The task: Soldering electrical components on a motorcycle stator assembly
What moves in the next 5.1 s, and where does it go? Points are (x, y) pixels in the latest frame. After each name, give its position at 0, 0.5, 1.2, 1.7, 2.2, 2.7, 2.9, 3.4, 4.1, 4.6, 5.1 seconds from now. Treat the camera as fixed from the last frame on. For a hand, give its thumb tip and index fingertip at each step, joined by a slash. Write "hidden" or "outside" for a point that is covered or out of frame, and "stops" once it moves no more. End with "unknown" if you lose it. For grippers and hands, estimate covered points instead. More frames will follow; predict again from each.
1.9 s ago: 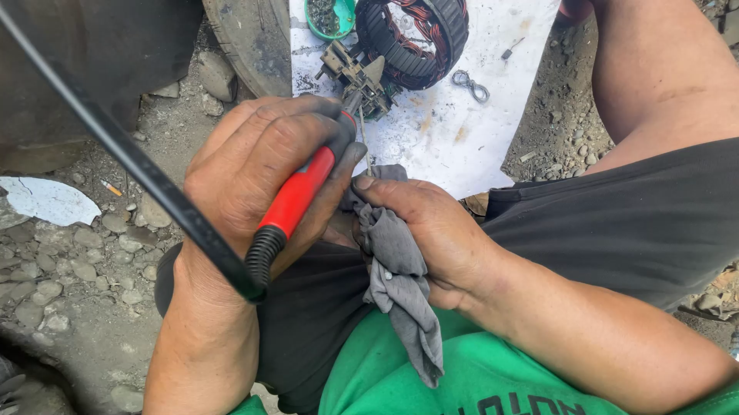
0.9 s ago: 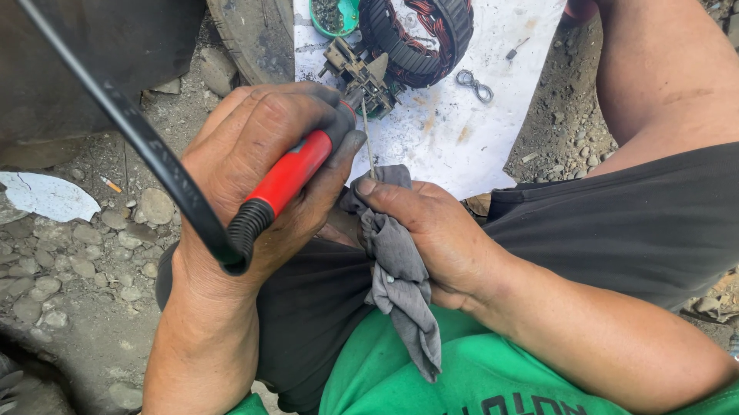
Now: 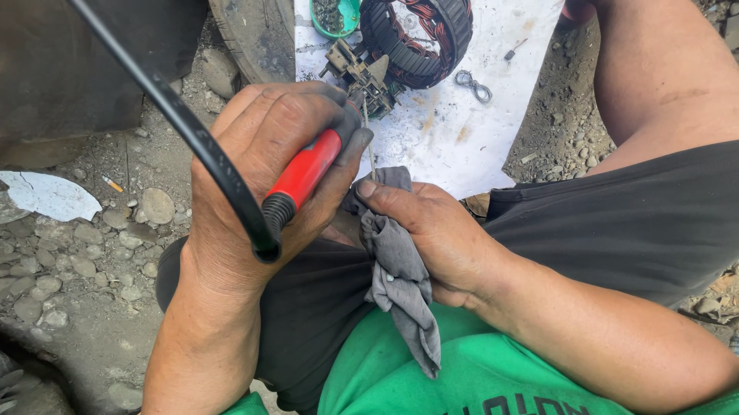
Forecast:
red soldering iron: (312, 163) (314, 164) (315, 168) (316, 167) (319, 163) (320, 164) (320, 166) (321, 163) (258, 155) (276, 151) (277, 156)
gray cloth rag: (395, 267) (404, 267) (418, 278) (424, 246) (439, 211) (431, 217) (429, 218) (422, 207) stops
thin metal rod: (371, 150) (373, 151) (381, 155) (409, 129) (398, 138) (393, 137) (391, 137) (386, 130) stops
left hand: (361, 133)/(343, 124) (363, 129)/(347, 122) (356, 132)/(344, 123) (360, 129)/(340, 120) (356, 126)/(340, 124) (352, 128)/(336, 126) (354, 129)/(338, 127) (354, 127)/(342, 123) (333, 116)/(303, 119) (344, 116)/(314, 112) (336, 124)/(317, 111)
right hand: (358, 187)/(337, 206) (365, 189)/(349, 212) (378, 210)/(370, 235) (403, 209)/(403, 223) (410, 168)/(439, 201) (404, 169)/(411, 203) (401, 172)/(412, 199) (398, 153)/(416, 187) stops

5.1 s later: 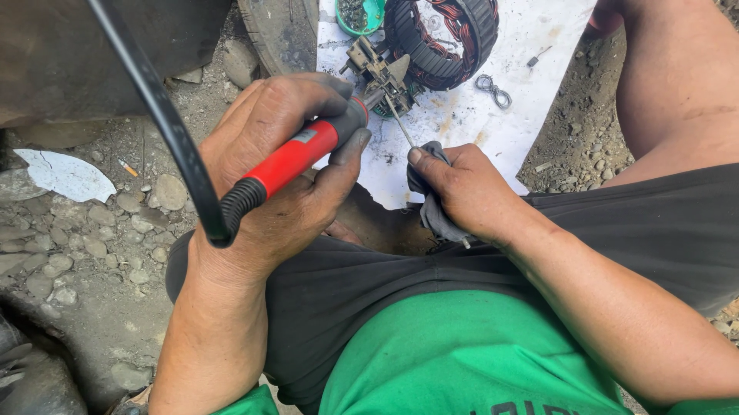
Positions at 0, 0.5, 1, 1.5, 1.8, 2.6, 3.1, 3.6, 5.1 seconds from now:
red soldering iron: (300, 150) (303, 158) (326, 135) (310, 145) (307, 146) (305, 146) (296, 147) (294, 146) (296, 164)
left hand: (360, 121)/(343, 107) (367, 122)/(350, 117) (386, 118)/(357, 101) (375, 118)/(350, 107) (373, 115)/(350, 111) (370, 116)/(348, 108) (367, 110)/(344, 110) (362, 109)/(339, 110) (367, 121)/(349, 120)

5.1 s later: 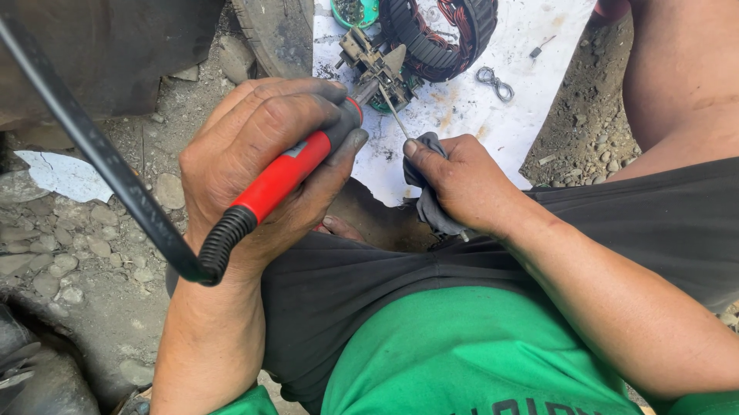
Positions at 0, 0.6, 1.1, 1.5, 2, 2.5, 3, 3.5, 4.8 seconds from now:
red soldering iron: (289, 168) (282, 167) (280, 170) (283, 169) (311, 155) (310, 157) (304, 153) (305, 155) (296, 153)
left hand: (362, 122)/(343, 122) (356, 118)/(331, 116) (356, 119)/(330, 117) (359, 120)/(335, 121) (367, 115)/(359, 99) (367, 113)/(360, 101) (365, 108)/(358, 104) (364, 108)/(356, 104) (367, 103)/(350, 109)

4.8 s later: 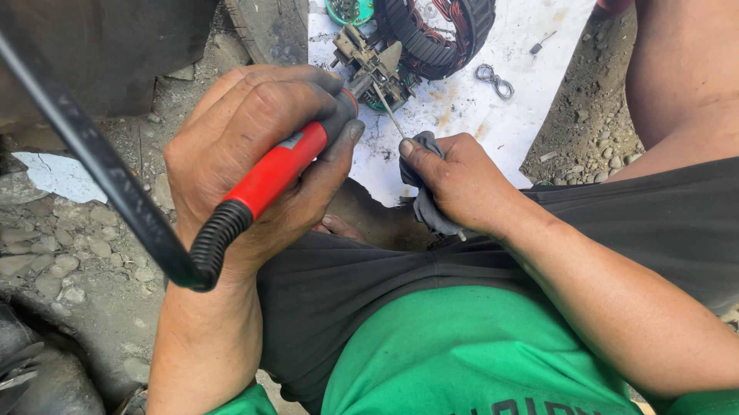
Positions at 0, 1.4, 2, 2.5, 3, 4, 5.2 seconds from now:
red soldering iron: (284, 163) (282, 174) (284, 170) (276, 170) (281, 166) (277, 166) (86, 118)
left hand: (357, 110)/(339, 116) (355, 117)/(337, 122) (354, 112)/(338, 121) (356, 111)/(334, 119) (353, 110)/(335, 117) (353, 110)/(335, 116) (160, 87)/(139, 75)

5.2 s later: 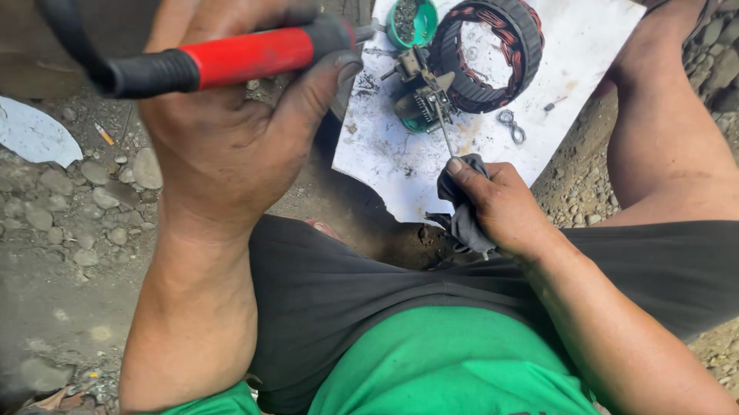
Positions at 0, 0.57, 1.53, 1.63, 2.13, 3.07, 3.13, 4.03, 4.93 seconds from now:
red soldering iron: (252, 55) (530, 128) (558, 120) (558, 121) (557, 121) (551, 120) stops
gray cloth rag: (462, 213) (451, 218) (435, 225) (434, 225) (432, 225) stops
thin metal rod: (446, 134) (463, 165) hidden hidden hidden hidden hidden hidden hidden
left hand: (343, 44)/(314, 30) (579, 131)/(584, 95) (574, 126)/(582, 108) (576, 126)/(585, 108) (578, 127)/(586, 107) (571, 126)/(574, 108) (570, 125)/(573, 106) (572, 123)/(575, 101) (571, 122)/(578, 100)
right hand: (449, 162)/(454, 198) (442, 166)/(458, 194) (443, 169)/(434, 179) (442, 170)/(433, 179) (437, 169)/(429, 180) (435, 172)/(428, 183) (435, 171)/(427, 184) stops

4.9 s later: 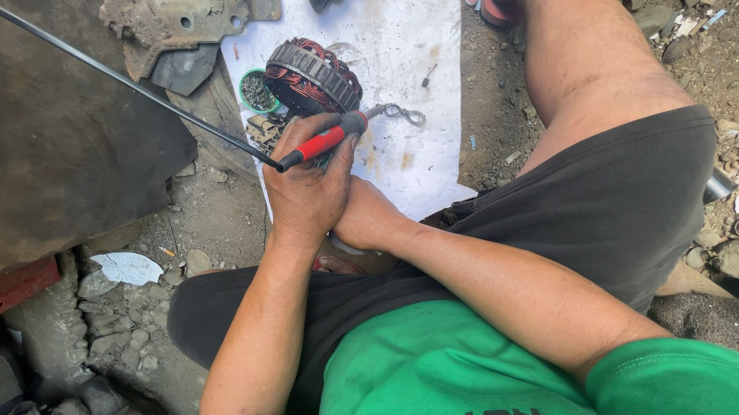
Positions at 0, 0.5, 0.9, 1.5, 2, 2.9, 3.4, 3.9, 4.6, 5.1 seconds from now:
red soldering iron: (324, 139) (324, 141) (325, 139) (325, 140) (324, 142) (326, 139) (326, 139) (324, 144) (324, 144) (71, 68)
left hand: (352, 130)/(338, 115) (352, 129)/(337, 114) (355, 129)/(339, 114) (354, 131)/(339, 115) (353, 130)/(337, 115) (357, 130)/(343, 114) (360, 130)/(344, 116) (354, 132)/(341, 120) (353, 136)/(340, 126) (95, 43)/(67, 37)

